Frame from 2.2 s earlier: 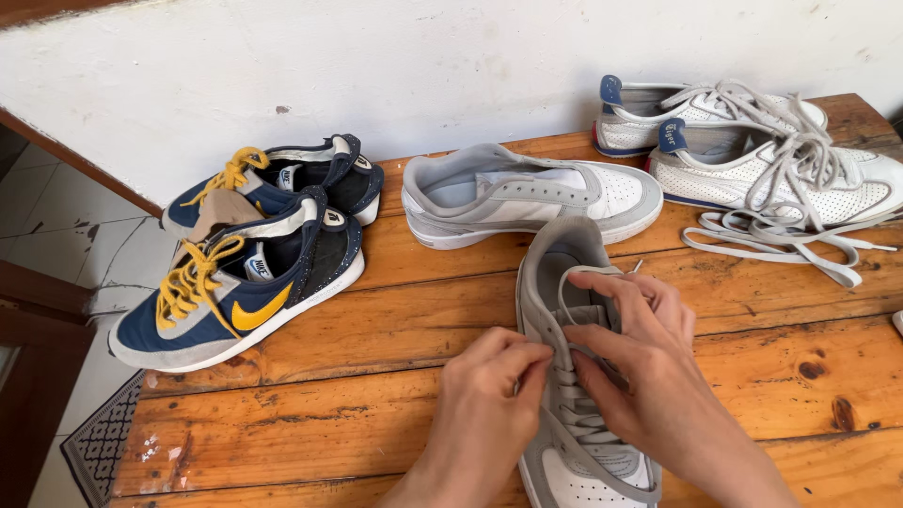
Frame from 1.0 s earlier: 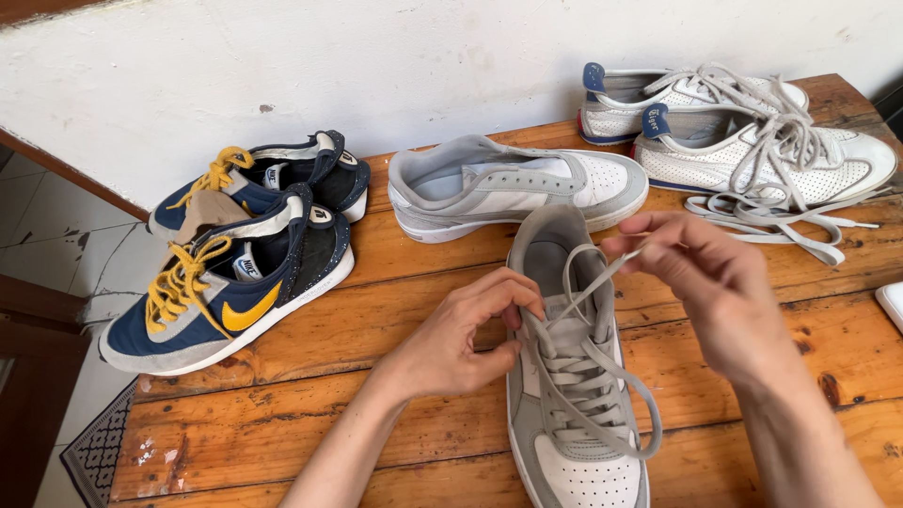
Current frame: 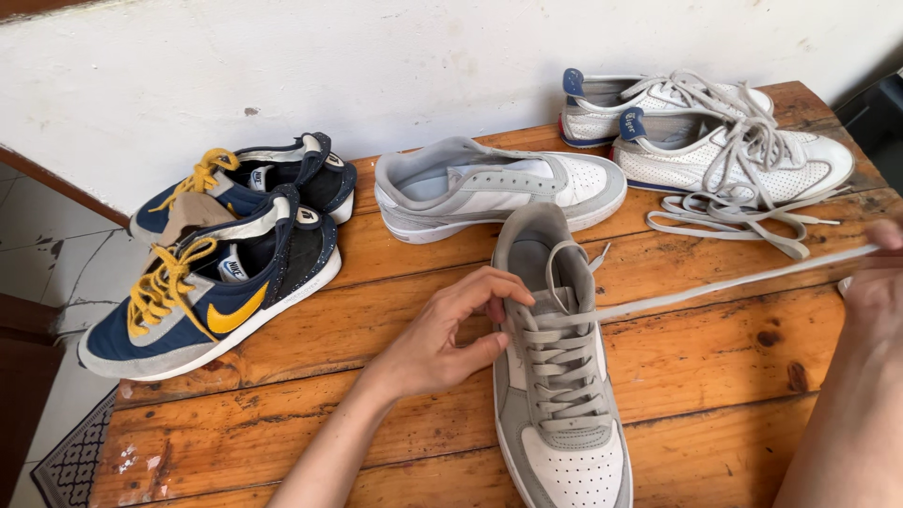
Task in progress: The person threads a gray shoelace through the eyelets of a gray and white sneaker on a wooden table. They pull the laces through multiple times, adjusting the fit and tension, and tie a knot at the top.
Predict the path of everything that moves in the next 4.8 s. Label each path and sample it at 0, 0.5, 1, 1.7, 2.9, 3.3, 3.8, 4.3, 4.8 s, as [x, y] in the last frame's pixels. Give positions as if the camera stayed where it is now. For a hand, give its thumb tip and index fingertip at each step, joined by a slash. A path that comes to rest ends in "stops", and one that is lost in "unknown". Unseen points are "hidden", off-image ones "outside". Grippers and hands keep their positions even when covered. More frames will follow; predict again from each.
gray and white sneaker: [557, 363] [557, 352] [552, 355] [546, 405] [550, 354] [553, 351] [553, 350] [560, 353] [560, 353]
gray shoelace: [569, 352] [568, 350] [554, 368] [575, 395] [551, 365] [561, 362] [552, 342] [563, 350] [574, 340]
left hand: [516, 344]/[526, 308] [552, 346]/[544, 289] [201, 239]/[307, 264] [594, 314]/[633, 261] [501, 323]/[500, 309] [512, 319]/[507, 311] [86, 184]/[97, 193] [468, 234]/[460, 227] [420, 95]/[432, 74]

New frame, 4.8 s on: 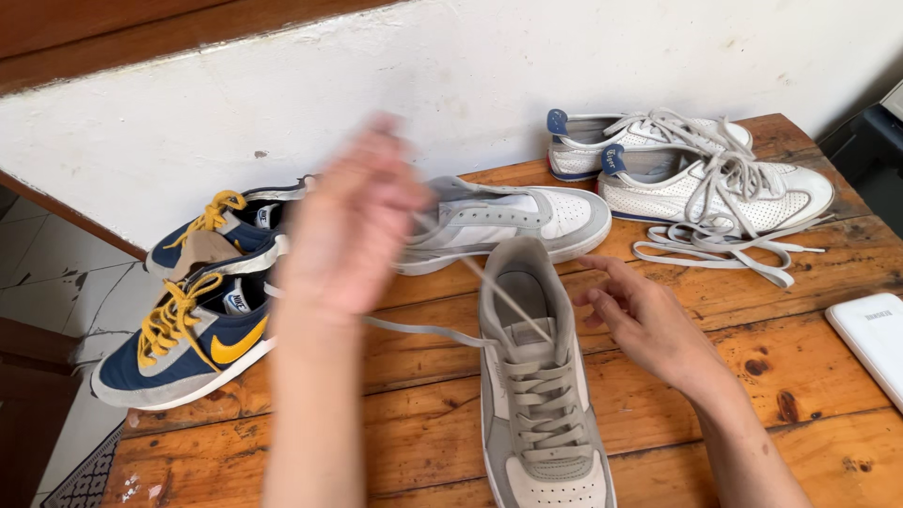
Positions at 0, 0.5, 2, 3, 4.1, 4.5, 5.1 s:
gray shoelace: [540, 374] [536, 375] [541, 380] [542, 384] [524, 390] [522, 396] [526, 401]
left hand: [384, 153]/[396, 132] [504, 288]/[532, 265] [539, 321]/[548, 287] [432, 343]/[440, 339] [484, 244]/[485, 301] [521, 281]/[549, 264] [507, 305]/[556, 280]
right hand: [592, 295]/[579, 262] [580, 331]/[549, 310] [575, 337]/[565, 325] [864, 232]/[854, 233] [508, 262]/[493, 272] [531, 268]/[550, 264] [570, 278]/[531, 269]

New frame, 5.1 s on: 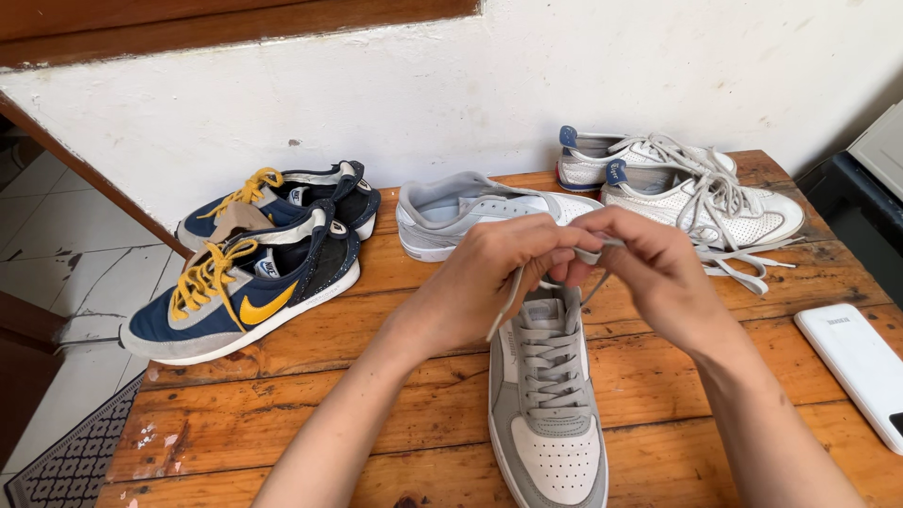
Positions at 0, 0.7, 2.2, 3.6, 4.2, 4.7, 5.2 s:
gray and white sneaker: [545, 381] [545, 381] [545, 381] [545, 381] [475, 368] [481, 196] [440, 238]
gray and white sneaker: [487, 212] [487, 212] [487, 212] [487, 212] [487, 216] [681, 264] [616, 273]
gray shoelace: [550, 360] [549, 347] [553, 339] [551, 340] [470, 352] [471, 167] [438, 211]
left hand: [547, 268]/[596, 243] [396, 359]/[415, 328] [561, 300]/[560, 316] [503, 337]/[504, 302] [415, 297]/[429, 321] [420, 139]/[434, 167] [408, 135]/[411, 172]
right hand: [598, 254]/[565, 244] [647, 352]/[636, 307] [580, 306]/[571, 288] [597, 302]/[574, 287] [477, 237]/[493, 203] [654, 254]/[702, 254] [602, 290]/[642, 276]

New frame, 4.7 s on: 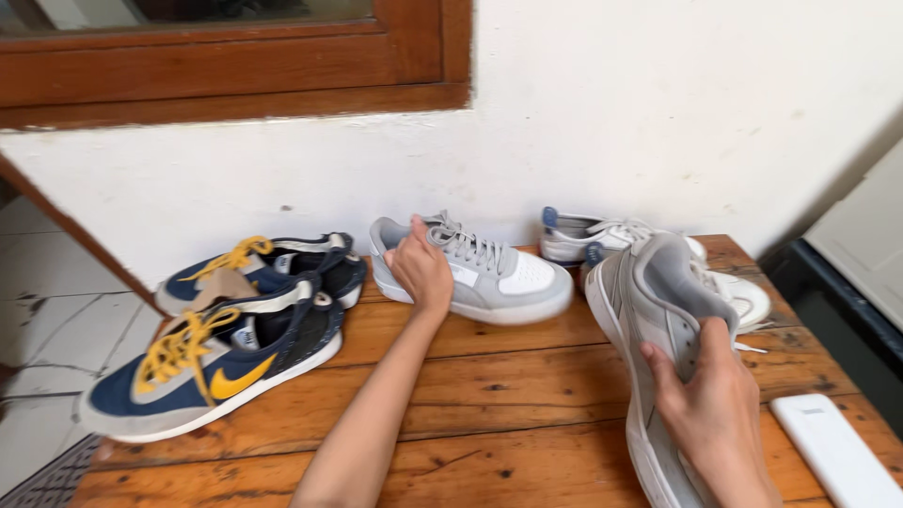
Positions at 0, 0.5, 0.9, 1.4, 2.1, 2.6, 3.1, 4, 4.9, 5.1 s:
gray and white sneaker: [477, 274] [434, 308] [425, 311] [428, 303] stops
gray and white sneaker: [670, 367] [608, 371] [566, 395] [584, 417] [550, 442] stops
gray shoelace: [468, 246] [434, 281] [427, 296] [419, 277] stops
gray shoelace: [690, 348] [690, 348] [690, 348] [684, 339] [664, 474] [499, 459] [492, 492] outside outside outside
left hand: [422, 220]/[433, 244] [409, 210]/[410, 243] [437, 227]/[435, 220] [566, 413]/[531, 381] [564, 506]/[576, 504] [243, 403]/[262, 415] outside outside/[81, 493] outside/[345, 499] outside
right hand: [644, 347]/[690, 350] [594, 380]/[634, 368] [524, 390]/[542, 376] [722, 367]/[721, 346] [767, 471]/[736, 468] [765, 458]/[744, 461] outside [795, 428]/[756, 440] outside/[680, 506] outside/[661, 503]

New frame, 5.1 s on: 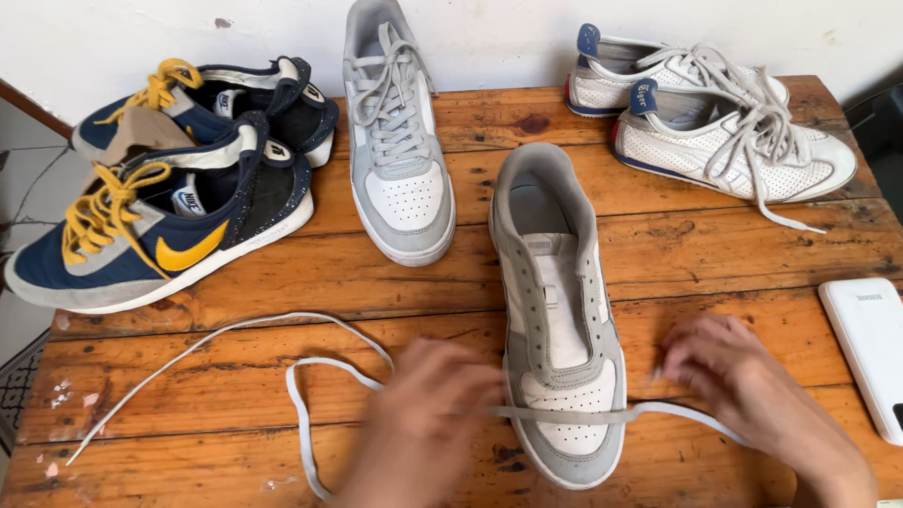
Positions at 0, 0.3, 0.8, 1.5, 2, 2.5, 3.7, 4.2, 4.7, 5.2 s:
gray and white sneaker: [556, 310] [568, 296] [566, 291] [568, 296] stops
gray shoelace: [360, 377] [396, 387] [406, 378] [404, 380] [401, 384] [405, 380] [381, 375] [375, 373] [368, 368] [370, 368]
left hand: [489, 393]/[493, 378] [587, 359]/[583, 354] [584, 355]/[592, 339] [591, 348]/[593, 344] [590, 353]/[592, 348] [589, 347]/[587, 349] [595, 356]/[601, 351] [574, 342]/[588, 334] [587, 348]/[591, 343] [587, 348]/[591, 347]
right hand: [673, 377]/[665, 364] [655, 360]/[642, 341] [619, 372]/[621, 352] [624, 371]/[619, 348] [621, 366]/[623, 356] [608, 360]/[615, 334] [632, 375]/[632, 360] [618, 303]/[595, 282] [626, 336]/[626, 308] [614, 357]/[618, 350]

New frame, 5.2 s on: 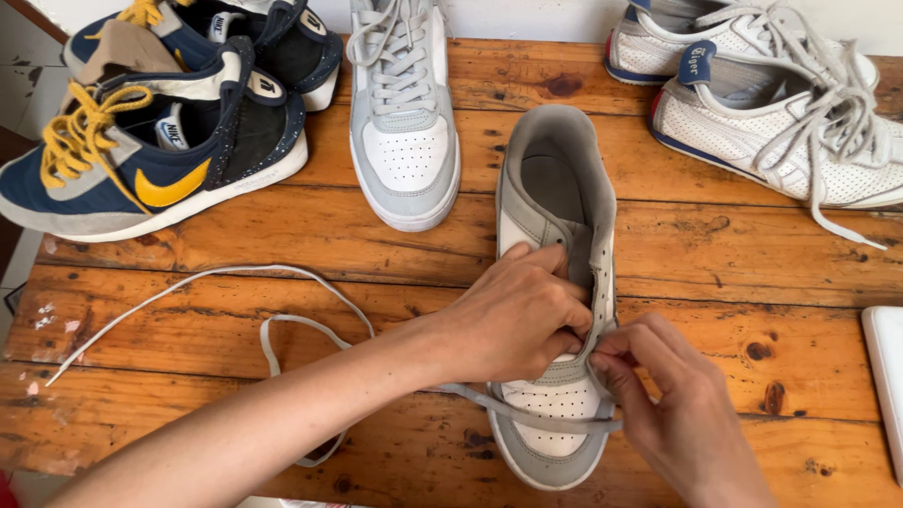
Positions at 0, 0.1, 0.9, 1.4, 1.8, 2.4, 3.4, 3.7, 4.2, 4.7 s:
gray and white sneaker: [557, 292] [559, 293] [544, 287] [544, 297] [530, 319] [517, 308] [517, 308] [517, 308] [517, 308] [533, 290]
gray shoelace: [339, 339] [340, 340] [575, 413] [596, 388] [491, 377] [364, 364] [448, 430] [486, 458] [487, 478] [513, 453]
left hand: [571, 347]/[576, 345] [569, 345]/[572, 341] [526, 286]/[537, 271] [543, 132]/[540, 130] unknown
right hand: [600, 360]/[605, 353] [598, 352]/[605, 331] [626, 284]/[606, 273] [606, 291]/[594, 297] [593, 302]/[579, 304] [601, 395]/[603, 390] [494, 403]/[449, 398] outside [549, 385]/[544, 366] [534, 365]/[525, 340]

